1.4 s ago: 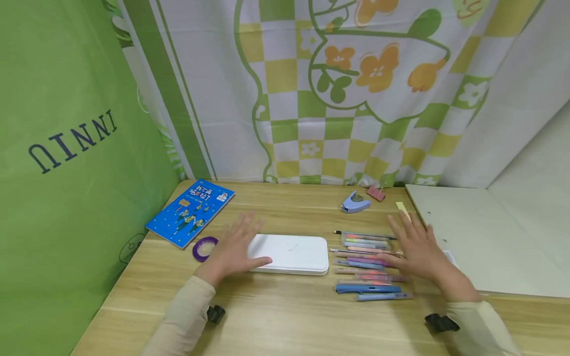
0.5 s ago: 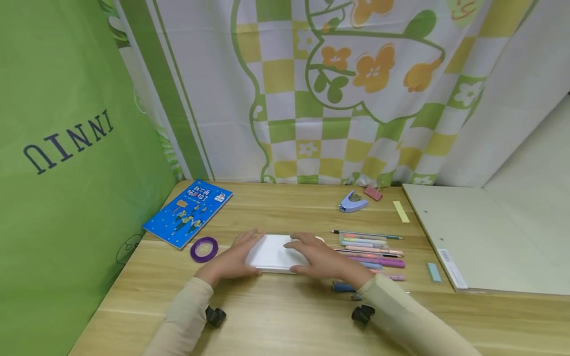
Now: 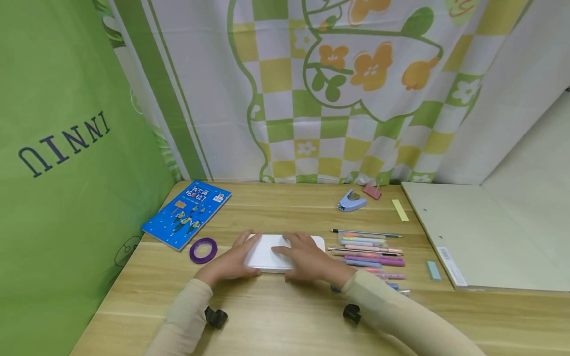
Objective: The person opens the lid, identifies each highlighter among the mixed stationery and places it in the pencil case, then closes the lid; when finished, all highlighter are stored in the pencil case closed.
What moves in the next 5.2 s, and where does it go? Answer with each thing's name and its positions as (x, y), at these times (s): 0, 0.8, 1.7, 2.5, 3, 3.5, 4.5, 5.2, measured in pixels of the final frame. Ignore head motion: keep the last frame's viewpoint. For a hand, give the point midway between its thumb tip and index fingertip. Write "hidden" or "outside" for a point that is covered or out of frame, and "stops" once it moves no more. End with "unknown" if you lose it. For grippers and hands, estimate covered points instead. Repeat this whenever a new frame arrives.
white pencil case: (284, 253) (284, 253) (282, 253) (285, 241) stops
orange highlighter with clear cap: (363, 236) (363, 236) (363, 236) (363, 236) (363, 236) (363, 236) (363, 235) (318, 241)
right hand: (282, 262) (283, 259) (301, 255) (318, 203) (339, 210) (369, 231) (370, 233) (329, 239)

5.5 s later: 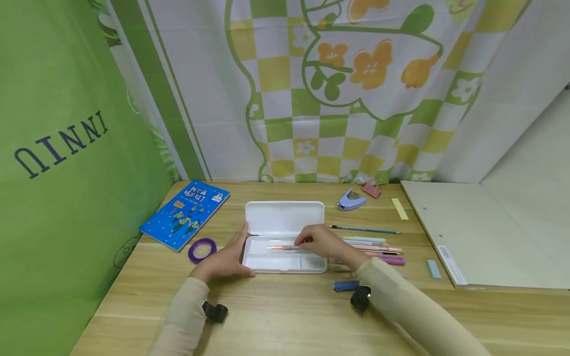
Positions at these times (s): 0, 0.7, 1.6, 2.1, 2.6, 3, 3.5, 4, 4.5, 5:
yellow highlighter: (364, 239) (364, 239) (364, 239) (362, 238) (346, 234) (306, 242) (288, 247) stops
right hand: (302, 245) (308, 242) (367, 235) (366, 235) (351, 233) (315, 240) (294, 244) (295, 245) (320, 235) (363, 234)

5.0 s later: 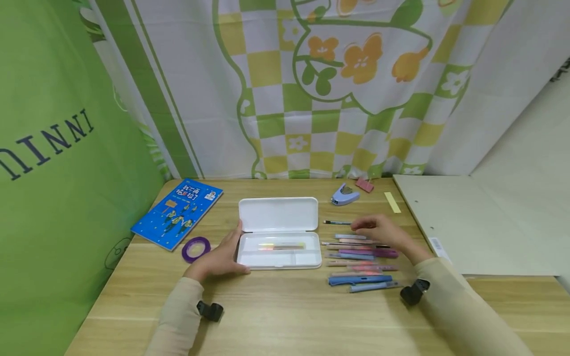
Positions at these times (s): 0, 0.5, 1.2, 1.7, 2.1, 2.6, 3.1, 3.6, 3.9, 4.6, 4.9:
pale blue highlighter: (356, 236) (356, 236) (346, 233) (290, 239) (282, 239) stops
right hand: (356, 229) (364, 233) (354, 230) (304, 238) (291, 236) (292, 237) (312, 233) (355, 233) (370, 233) (376, 237) (365, 233)

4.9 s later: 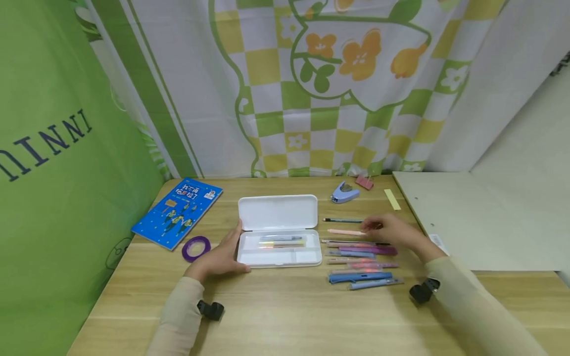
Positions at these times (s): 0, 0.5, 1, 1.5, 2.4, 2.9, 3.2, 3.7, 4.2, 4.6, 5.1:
peach highlighter: (355, 233) (303, 234) (281, 244) stops
beige highlighter with coral tip: (351, 245) (351, 245) (351, 245) (351, 245) (351, 245) (351, 245) (352, 245) (316, 235) (283, 236) stops
right hand: (365, 231) (316, 232) (293, 241) (293, 238) (360, 238) (359, 241) (360, 241) (331, 236) (295, 236) (292, 234) (301, 228)

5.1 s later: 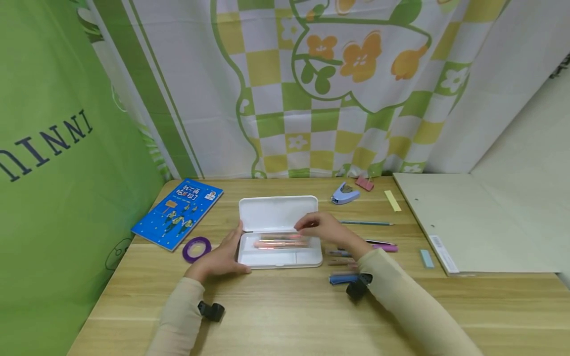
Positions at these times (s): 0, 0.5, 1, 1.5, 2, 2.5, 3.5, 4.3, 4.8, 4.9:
lavender-blue highlighter: (353, 254) (353, 254) (353, 253) (352, 254) (299, 244) (269, 257) (273, 261) stops
right hand: (302, 229) (352, 240) (360, 249) (359, 249) (316, 244) (280, 254) (316, 242) (362, 256) (359, 254) (356, 252)

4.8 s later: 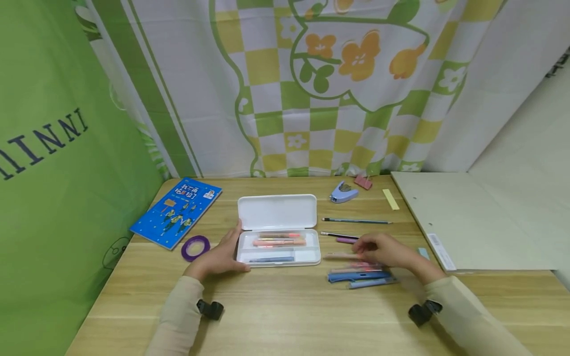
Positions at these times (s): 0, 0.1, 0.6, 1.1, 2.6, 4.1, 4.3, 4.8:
tan highlighter: (348, 256) (342, 254) (287, 253) (267, 253) (268, 253) (268, 253) hidden hidden
pink highlighter: (371, 264) (371, 264) (371, 264) (371, 264) (371, 264) (290, 254) (272, 253) (268, 256)
right hand: (358, 252) (355, 250) (304, 249) (279, 250) (368, 257) (298, 252) (281, 250) (269, 251)

